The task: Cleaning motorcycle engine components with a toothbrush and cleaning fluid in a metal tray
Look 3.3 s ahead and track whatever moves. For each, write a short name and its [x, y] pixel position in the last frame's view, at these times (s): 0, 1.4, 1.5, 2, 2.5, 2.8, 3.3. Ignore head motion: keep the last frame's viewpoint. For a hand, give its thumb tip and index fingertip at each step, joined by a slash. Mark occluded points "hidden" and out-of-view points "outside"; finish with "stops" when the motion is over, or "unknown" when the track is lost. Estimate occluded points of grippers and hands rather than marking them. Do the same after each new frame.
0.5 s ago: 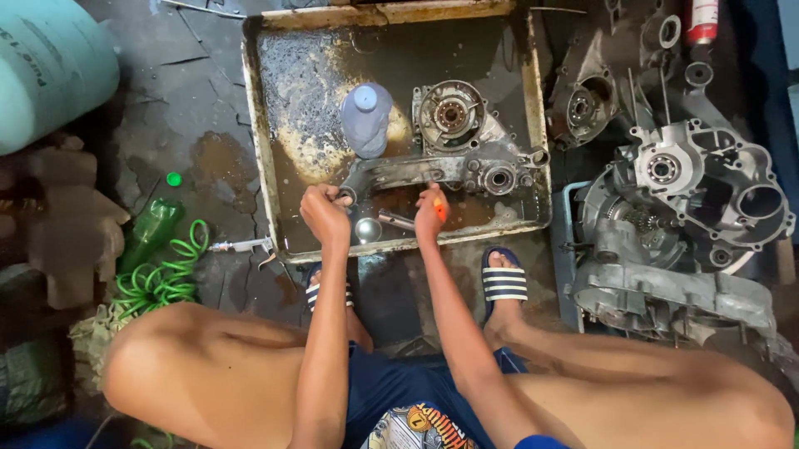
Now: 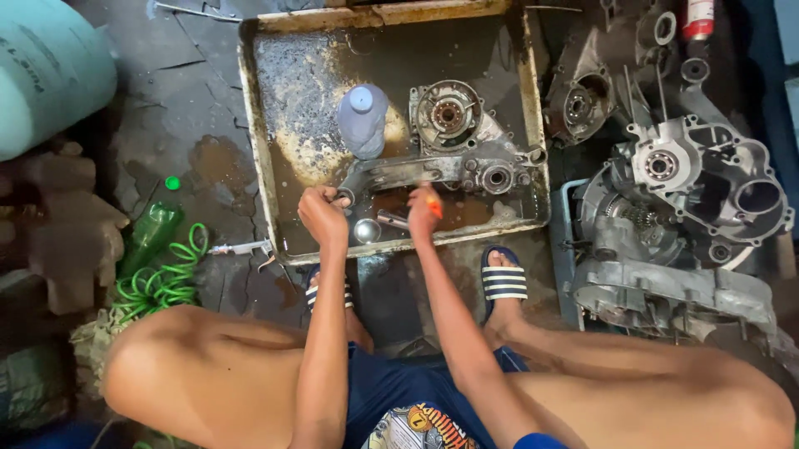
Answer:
orange-handled cleaning brush: [431, 201] [415, 198] [415, 201] [419, 202] [418, 197] [413, 199] [408, 207]
right hand: [422, 187]/[411, 196] [403, 194]/[402, 202] [403, 195]/[398, 206] [409, 191]/[402, 206] [407, 188]/[400, 202] [402, 187]/[394, 204] [413, 198]/[397, 214]

